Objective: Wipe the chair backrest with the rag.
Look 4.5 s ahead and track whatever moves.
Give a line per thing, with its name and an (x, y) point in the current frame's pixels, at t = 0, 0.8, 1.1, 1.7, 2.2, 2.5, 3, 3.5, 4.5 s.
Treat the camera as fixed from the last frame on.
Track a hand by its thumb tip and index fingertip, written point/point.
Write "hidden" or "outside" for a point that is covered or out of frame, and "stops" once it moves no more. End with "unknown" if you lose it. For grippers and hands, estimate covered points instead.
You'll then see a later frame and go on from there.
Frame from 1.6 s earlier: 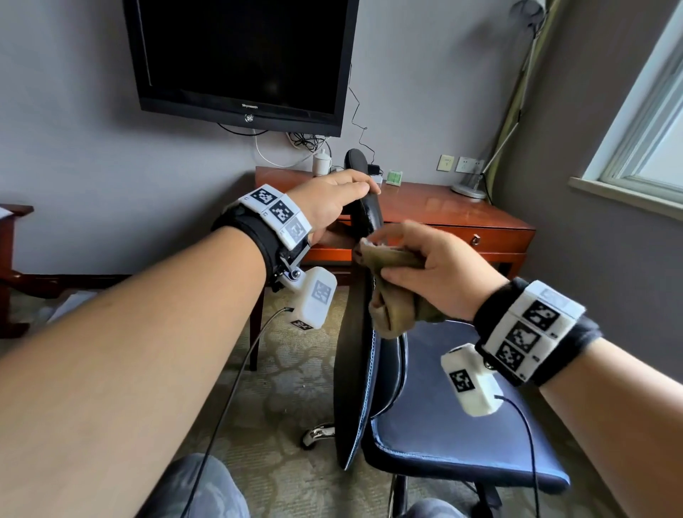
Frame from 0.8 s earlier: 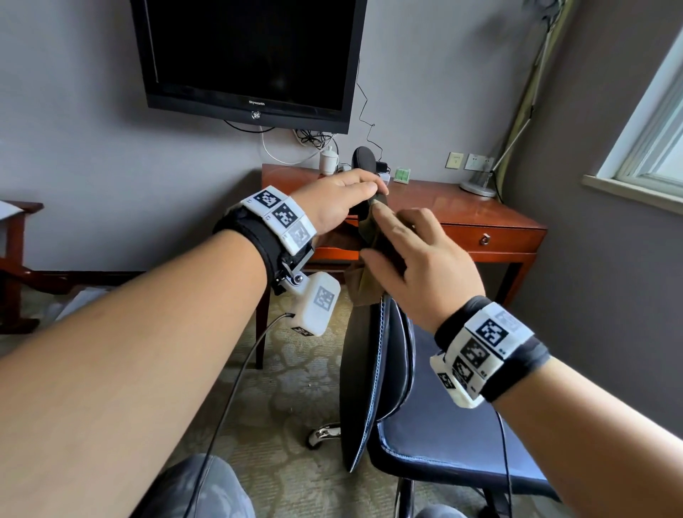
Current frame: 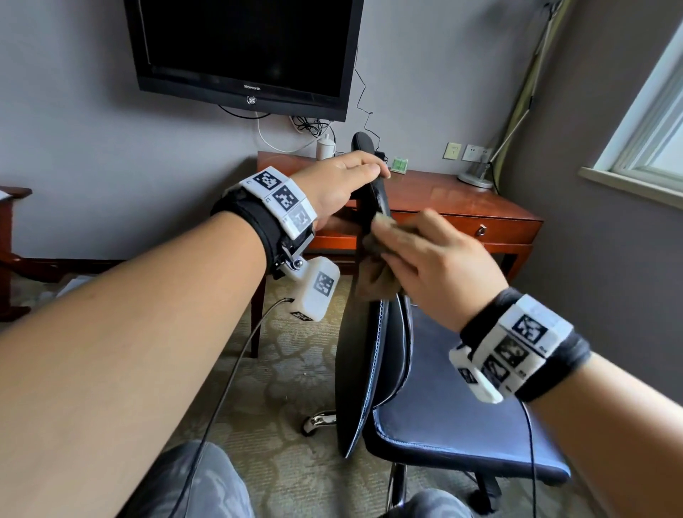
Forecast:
olive-brown rag: (377, 265) (367, 255) (371, 293) (377, 311) (382, 309) (384, 316) (386, 338) (381, 328) (405, 376)
black leather swivel chair: (395, 350) (391, 344) (391, 349) (396, 357) (399, 356) (399, 358) (401, 369) (397, 369) (392, 330)
left hand: (378, 166)/(390, 176) (375, 163)/(387, 176) (374, 167)/(385, 176) (381, 200)/(381, 204) (389, 228)/(387, 220) (389, 232)/(381, 220) (383, 233)/(378, 221) (391, 258)/(376, 240) (386, 269)/(378, 243)
right hand: (391, 246)/(379, 219) (379, 236)/(368, 209) (380, 275)/(368, 252) (386, 295)/(371, 277) (391, 289)/(379, 270) (387, 293)/(372, 272) (386, 314)/(369, 296) (384, 309)/(367, 289) (408, 354)/(395, 336)

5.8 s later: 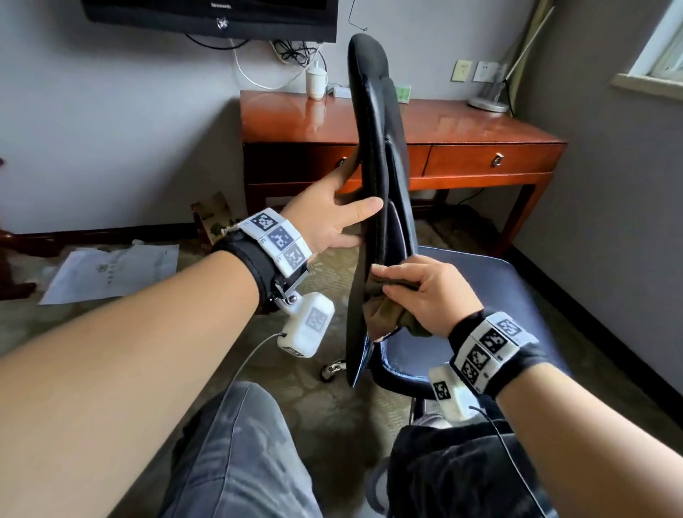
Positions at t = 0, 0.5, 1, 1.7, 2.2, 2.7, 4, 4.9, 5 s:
olive-brown rag: (386, 309) (371, 289) (372, 291) (367, 307) (376, 337) (358, 337) (353, 351) (355, 358) (353, 360)
black leather swivel chair: (398, 248) (397, 230) (396, 231) (396, 239) (397, 267) (390, 266) (391, 284) (395, 286) (397, 286)
left hand: (375, 206)/(363, 155) (377, 210)/(365, 159) (374, 210)/(362, 163) (373, 233)/(361, 183) (368, 246)/(358, 200) (366, 255)/(356, 211) (357, 260)/(352, 231) (358, 276)/(354, 244) (359, 279)/(354, 248)
right hand: (386, 287)/(374, 269) (377, 270)/(363, 250) (378, 273)/(365, 253) (371, 288)/(359, 271) (379, 315)/(370, 295) (364, 316)/(355, 299) (357, 333)/(350, 315) (357, 345)/(350, 328) (355, 346)/(348, 328)

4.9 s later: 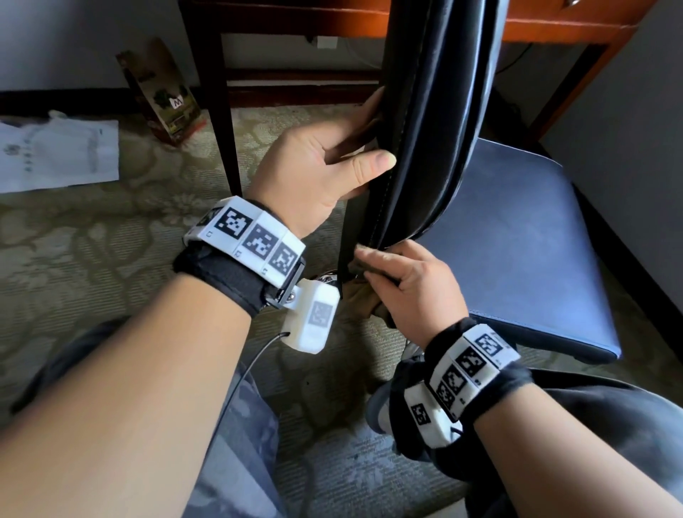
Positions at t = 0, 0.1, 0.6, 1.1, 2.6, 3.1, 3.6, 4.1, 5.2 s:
olive-brown rag: (366, 290) (364, 295) (365, 296) (367, 302) (351, 298) (352, 305) (355, 305) (351, 300) (346, 305)
left hand: (384, 162)/(378, 101) (386, 168)/(376, 109) (387, 185)/(380, 115) (387, 181)/(384, 111) (375, 188)/(367, 128) (378, 196)/(369, 139) (379, 217)/(367, 150) (383, 217)/(373, 148) (361, 242)/(361, 164)
right hand: (368, 272)/(359, 248) (366, 274)/(356, 249) (369, 276)/(359, 252) (365, 283)/(356, 263) (350, 271)/(371, 275) (352, 276)/(372, 287) (359, 277)/(377, 288) (361, 273)/(376, 271) (355, 279)/(369, 284)

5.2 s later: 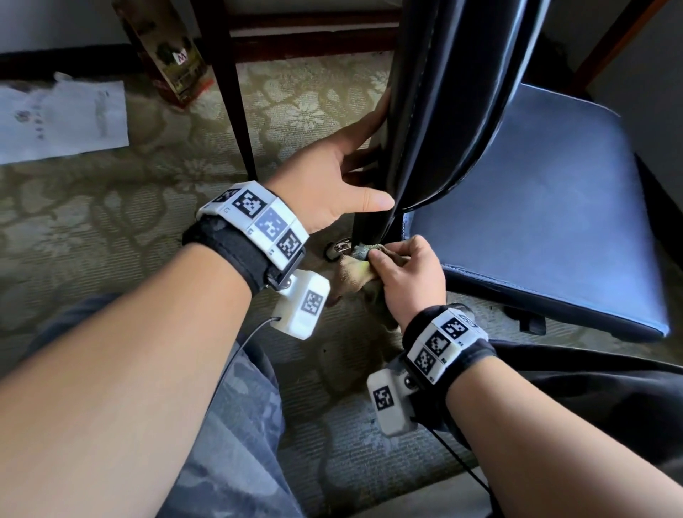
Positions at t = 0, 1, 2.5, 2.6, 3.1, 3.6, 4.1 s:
olive-brown rag: (363, 276) (357, 268) (348, 290) (346, 287) (345, 297) (346, 278) (348, 274)
black leather swivel chair: (477, 141) (478, 146) (465, 159) (464, 158) (469, 155) stops
left hand: (379, 205)/(380, 113) (390, 200)/(383, 118) (388, 207)/(376, 135) (387, 206)/(375, 136) (391, 204)/(381, 131) (383, 203)/(378, 131) (372, 152)/(379, 152)
right hand: (373, 247)/(388, 253) (367, 239)/(383, 249) (361, 270)/(373, 275) (361, 267)/(373, 271) (353, 273)/(365, 278) (359, 254)/(372, 263) (363, 250)/(375, 258)

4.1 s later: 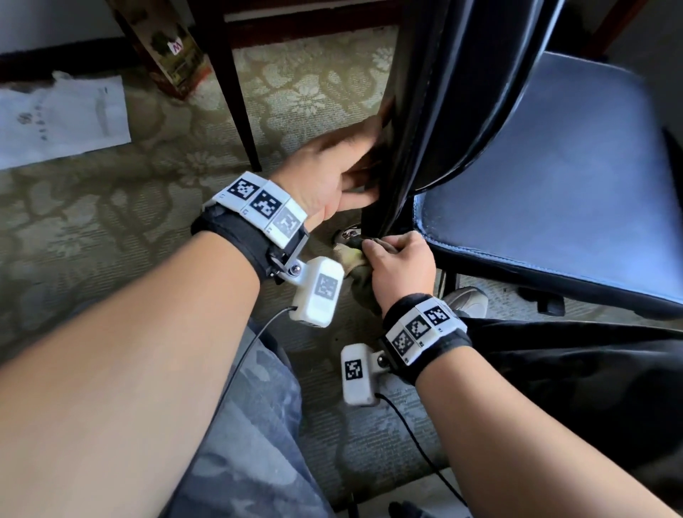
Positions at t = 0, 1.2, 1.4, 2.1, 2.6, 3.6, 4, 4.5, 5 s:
olive-brown rag: (356, 263) (356, 279) (364, 271) (575, 178) hidden outside hidden hidden hidden
black leather swivel chair: (486, 126) (479, 131) (481, 131) (586, 14) outside outside outside outside hidden
left hand: (377, 132)/(385, 133) (384, 146)/(385, 122) (384, 146)/(389, 123) outside unknown
right hand: (371, 237)/(384, 245) (369, 255)/(382, 262) (379, 245)/(390, 251) (610, 115)/(635, 84) unknown

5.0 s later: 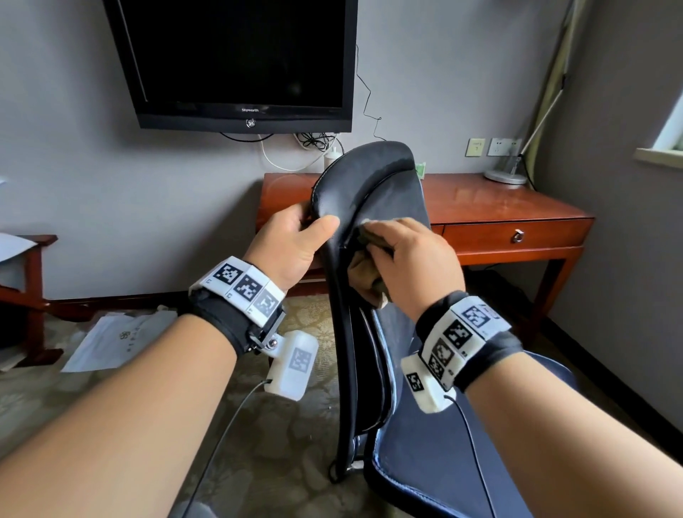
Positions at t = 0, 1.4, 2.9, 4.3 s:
olive-brown rag: (366, 269) (400, 252) (374, 260) (402, 291)
right hand: (374, 246)/(364, 226) (411, 222)/(412, 217) (363, 256)/(368, 236) (389, 255)/(378, 247)

